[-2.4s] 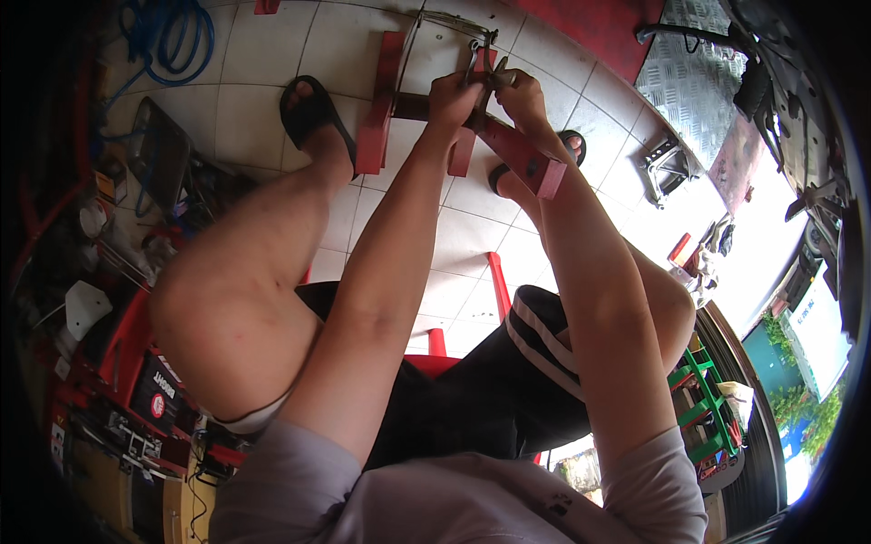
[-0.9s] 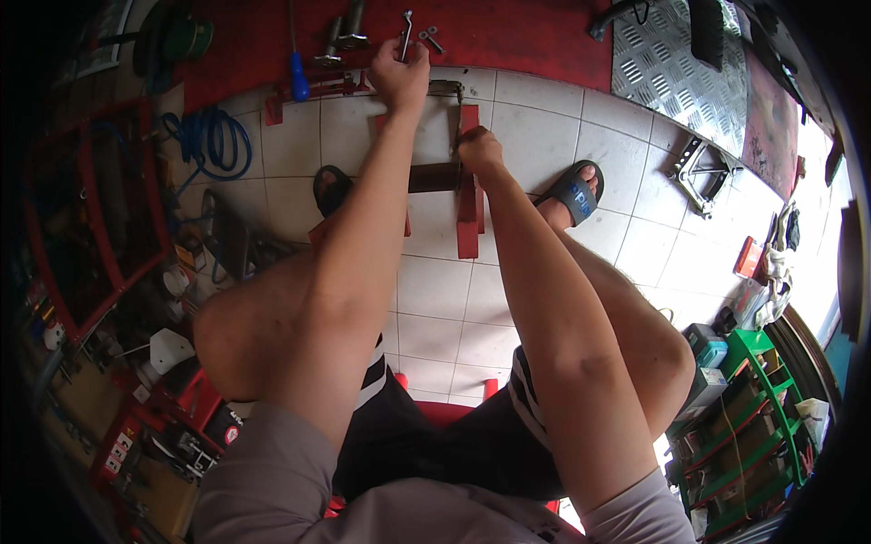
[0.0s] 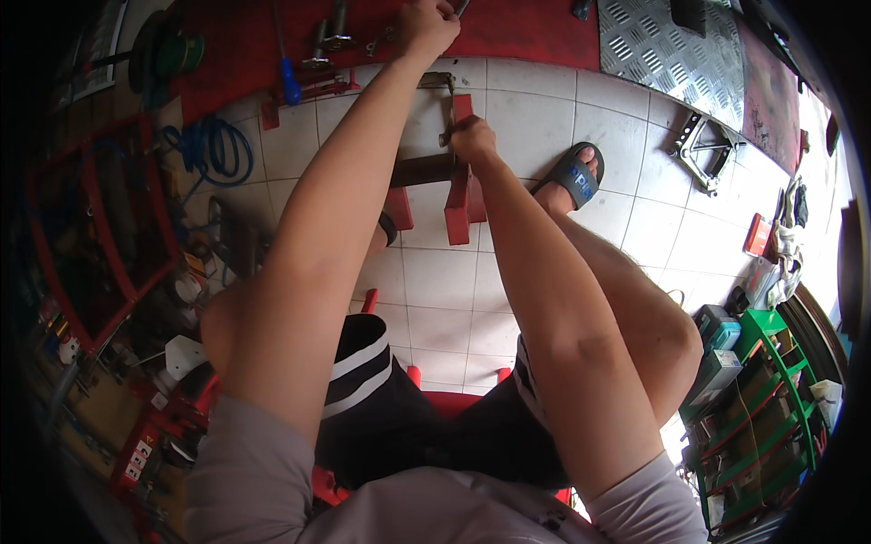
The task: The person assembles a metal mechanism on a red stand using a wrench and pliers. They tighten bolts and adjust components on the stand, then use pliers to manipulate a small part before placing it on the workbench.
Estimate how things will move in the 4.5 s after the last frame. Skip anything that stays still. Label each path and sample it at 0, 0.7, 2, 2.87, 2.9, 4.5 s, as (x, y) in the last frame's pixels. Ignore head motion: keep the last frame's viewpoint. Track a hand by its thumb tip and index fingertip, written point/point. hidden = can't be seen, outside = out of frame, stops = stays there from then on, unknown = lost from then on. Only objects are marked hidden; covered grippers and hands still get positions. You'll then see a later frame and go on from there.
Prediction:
red metal stand: (425, 170) (435, 167) (395, 233) (429, 198) (427, 199) (420, 200)
silver wrench: (460, 8) (443, 36) stops
left hand: (452, 15)/(447, 14) (419, 128)/(409, 131) (353, 248)/(356, 228) (487, 204)/(473, 195) (486, 204)/(471, 195) (467, 193)/(469, 195)
right hand: (453, 131)/(453, 132) (456, 111)/(464, 126) (472, 111)/(482, 102) (508, 176)/(502, 180) (506, 176)/(498, 181) (458, 63)/(462, 69)

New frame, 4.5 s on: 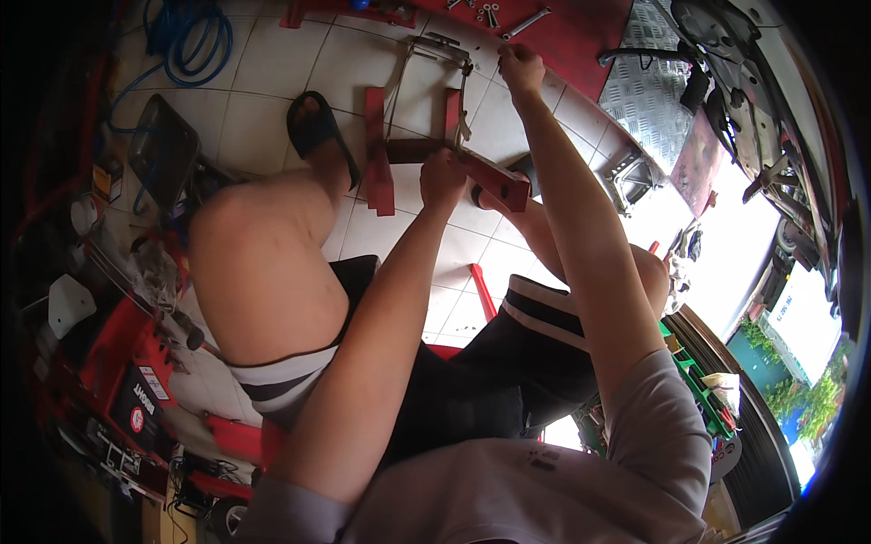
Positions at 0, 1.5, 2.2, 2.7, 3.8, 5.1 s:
red metal stand: (415, 150) (469, 141) stops
curved slotted metal plate: (463, 120) hidden hidden hidden (471, 119) (474, 74)
left hand: (458, 158)/(456, 160) (477, 82)/(473, 91) (471, 76)/(474, 80) (479, 76)/(473, 79) (503, 68)/(499, 64) (492, 70)/(479, 62)
right hand: (500, 51)/(497, 57) (464, 102)/(468, 90) (456, 93)/(472, 82) (465, 91)/(476, 82) (489, 82)/(490, 78) (491, 66)/(489, 66)

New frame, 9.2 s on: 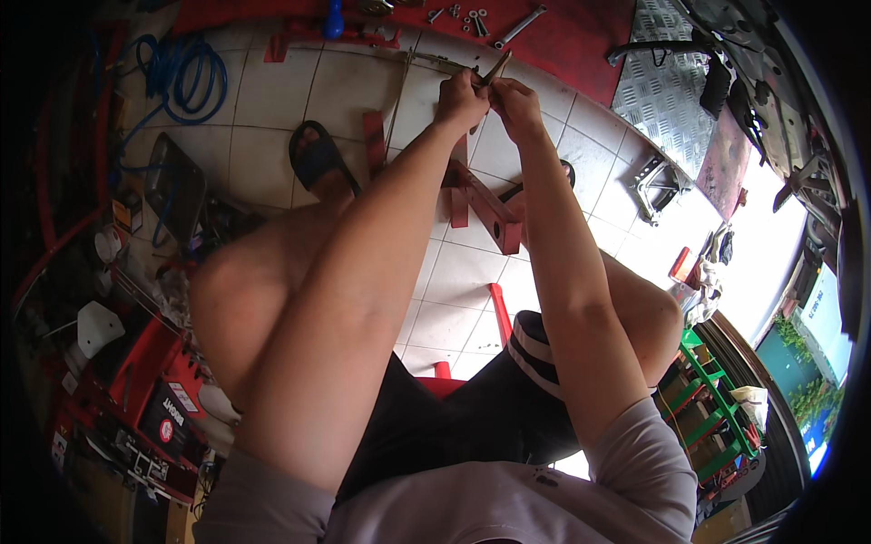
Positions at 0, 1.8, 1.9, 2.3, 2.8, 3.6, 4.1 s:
metal linkage mechanism: (438, 61) (440, 64) (438, 65) (436, 65) (443, 63) (483, 128) (615, 169)
curved slotted metal plate: (479, 84) (465, 110) (459, 113) (451, 161) (447, 114) (382, 126) (514, 60)
left hand: (487, 91)/(479, 85) (473, 113)/(462, 107) (466, 125)/(456, 118) (449, 132)/(442, 130) (434, 87)/(421, 84) (402, 122)/(389, 115) (491, 20)/(487, 15)
right hand: (495, 86)/(491, 82) (493, 65)/(493, 67) (496, 66)/(494, 69) (487, 85)/(481, 90) (483, 90)/(481, 100) (565, 147)/(545, 162) (676, 201)/(649, 213)

